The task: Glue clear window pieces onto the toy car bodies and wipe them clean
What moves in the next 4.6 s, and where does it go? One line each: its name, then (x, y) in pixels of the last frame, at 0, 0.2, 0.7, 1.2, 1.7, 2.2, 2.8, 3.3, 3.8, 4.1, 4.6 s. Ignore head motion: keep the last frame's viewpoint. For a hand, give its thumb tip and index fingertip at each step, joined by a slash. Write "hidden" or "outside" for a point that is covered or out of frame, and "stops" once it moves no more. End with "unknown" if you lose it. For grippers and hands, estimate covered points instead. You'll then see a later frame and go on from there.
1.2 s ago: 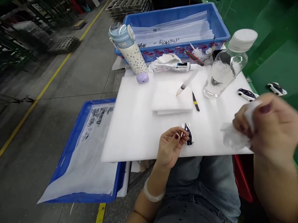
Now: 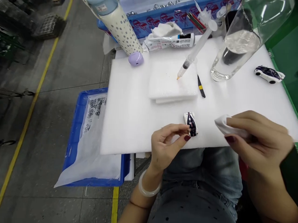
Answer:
white wiping cloth: (228, 126) (211, 129) (205, 127) (205, 127) (209, 127) (209, 128) (208, 129) (205, 136) (233, 105) (238, 113) (238, 113)
left hand: (189, 133)/(190, 127) (189, 131)/(191, 128) (191, 130)/(191, 123) (190, 128)/(191, 122) (198, 134)/(197, 117) (192, 128)/(195, 117) (192, 129)/(196, 117) (191, 130)/(195, 116) (193, 131)/(195, 117) (192, 128)/(195, 117) (192, 128)/(196, 117)
right hand: (218, 133)/(218, 126) (206, 129)/(205, 124) (199, 126)/(198, 122) (198, 125)/(198, 121) (201, 126)/(198, 123) (199, 127)/(198, 124) (199, 126)/(199, 123) (199, 138)/(196, 132) (215, 118)/(215, 109) (204, 134)/(200, 129) (199, 134)/(198, 129)

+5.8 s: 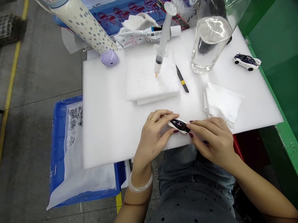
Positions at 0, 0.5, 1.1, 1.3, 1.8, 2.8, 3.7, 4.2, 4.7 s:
white and black toy car: (180, 126) (179, 126) outside outside stops
white and black toy car: hidden hidden outside outside (169, 129) (184, 118) stops
glue syringe with orange tip: (163, 42) (163, 42) (163, 42) (163, 42) (163, 42) (210, 105) (214, 107) (209, 108) (209, 104)
left hand: (175, 126)/(180, 115) (175, 127)/(180, 116) (173, 125)/(175, 117) (175, 127)/(176, 118) (175, 133)/(167, 110) (196, 124)/(184, 109) stops
right hand: (192, 132)/(186, 126) (184, 132)/(185, 127) outside outside (177, 119)/(166, 124) (210, 87)/(226, 119) (201, 112)/(214, 123) (190, 110)/(219, 123) unknown

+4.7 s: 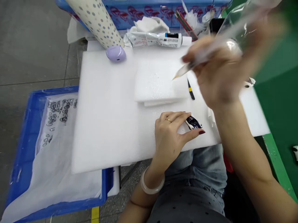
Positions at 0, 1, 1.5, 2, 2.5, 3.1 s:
white wiping cloth: (211, 116) (211, 116) (211, 116) (211, 116) (211, 116) (222, 113)
glue syringe with orange tip: (230, 116) (242, 108) (233, 116) hidden hidden (188, 74)
left hand: (205, 131)/(192, 115) (204, 129)/(192, 115) (204, 127)/(192, 116) (202, 126)/(192, 116) (202, 135)/(192, 117) (194, 133)/(193, 120)

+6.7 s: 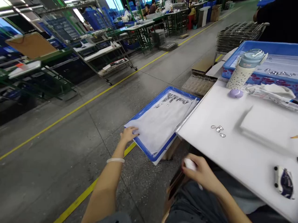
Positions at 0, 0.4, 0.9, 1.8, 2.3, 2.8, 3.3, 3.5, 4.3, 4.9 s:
white wiping cloth: (190, 165) (172, 145) (162, 150) (129, 161) (150, 133) (167, 145) (198, 171) (231, 181) outside outside
thin white foam liner sheet: (162, 121) (160, 120) (161, 120) (151, 128) (146, 136) (150, 133) (153, 131) stops
small clear window piece: hidden hidden hidden hidden hidden hidden hidden hidden (220, 136) outside
left hand: (140, 130)/(138, 127) (139, 130)/(138, 127) (141, 122)/(138, 122) (129, 136)/(123, 138) (142, 129)/(142, 125) (149, 130)/(147, 124) outside/(189, 216) outside (220, 135)/(218, 134) outside
right hand: (171, 158)/(173, 157) (155, 144)/(158, 141) (144, 147)/(149, 144) (127, 169)/(130, 166) (144, 138)/(148, 135) unknown

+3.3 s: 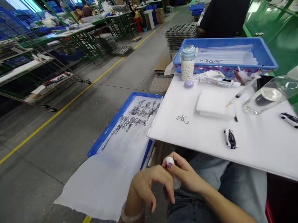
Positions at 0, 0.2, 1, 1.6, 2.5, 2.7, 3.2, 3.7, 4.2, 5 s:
white wiping cloth: (170, 163) (194, 157) (265, 165) (248, 152) (253, 144) (243, 142) (266, 145) (244, 144) (242, 144) (247, 139)
small clear window piece: hidden hidden (186, 123) (248, 143) (243, 142) (237, 140) (234, 140) (233, 140) hidden hidden
left hand: outside/(172, 209) (187, 214)/(194, 205) (186, 122)/(184, 122) (249, 143)/(254, 142) (243, 139)/(237, 140) (243, 138)/(237, 141) (235, 143)/(235, 139) (234, 142)/(233, 136) (228, 140)/(232, 134) (236, 151)/(239, 136)
right hand: (167, 164)/(165, 168) (195, 157)/(188, 159) (259, 156)/(261, 160) (248, 144)/(240, 150) (253, 147)/(250, 141) (251, 147)/(246, 141) (258, 144)/(259, 139) (239, 140)/(236, 139) (237, 140)/(236, 140) (249, 140)/(247, 134)

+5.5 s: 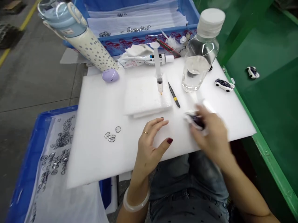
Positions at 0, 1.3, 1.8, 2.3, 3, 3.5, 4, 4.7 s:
white and black toy car: (196, 120) (297, 146) hidden hidden hidden hidden hidden hidden
white and black toy car: (252, 72) (175, 140) (182, 133) stops
white wiping cloth: (206, 108) (206, 108) (206, 108) (206, 108) (206, 108) (206, 108) (207, 112) (209, 118)
glue syringe with orange tip: (158, 69) (161, 68) (195, 117) (196, 126) (199, 126) (203, 127) (188, 96) (180, 77)
left hand: (172, 137)/(169, 122) (176, 152)/(176, 133) (188, 140)/(178, 128) (186, 137)/(179, 130) (186, 137)/(179, 131) (185, 137)/(179, 129) (188, 142)/(178, 129) (118, 130)/(117, 125)
right hand: (200, 122)/(203, 105) (159, 87)/(161, 84) (183, 116)/(190, 129) (187, 121)/(203, 136) (181, 136)/(201, 139) (179, 134)/(201, 140) (165, 78)/(180, 103) (206, 101)/(208, 101)

